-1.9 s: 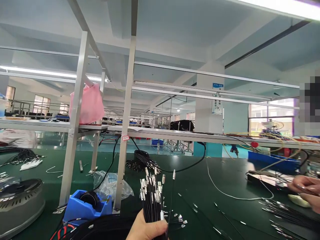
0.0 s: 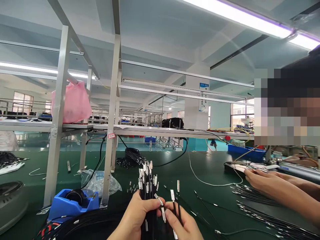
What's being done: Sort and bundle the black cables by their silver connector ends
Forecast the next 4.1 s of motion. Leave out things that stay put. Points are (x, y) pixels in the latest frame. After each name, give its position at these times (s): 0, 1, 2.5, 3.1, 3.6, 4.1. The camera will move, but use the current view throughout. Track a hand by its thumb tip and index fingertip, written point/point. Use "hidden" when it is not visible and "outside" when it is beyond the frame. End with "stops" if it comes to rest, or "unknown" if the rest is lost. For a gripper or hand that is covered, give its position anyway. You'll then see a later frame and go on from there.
bundle of black cables with silver connectors: (148, 199) (142, 192) (143, 202) (137, 199) (137, 202) (137, 231)
left hand: (160, 201)/(158, 197) (160, 194)/(153, 188) (153, 207)/(157, 189) unknown

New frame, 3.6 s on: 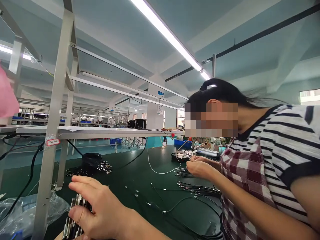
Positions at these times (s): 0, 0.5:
bundle of black cables with silver connectors: (78, 223) outside
right hand: (64, 220)/(66, 186) (57, 207)/(63, 188)

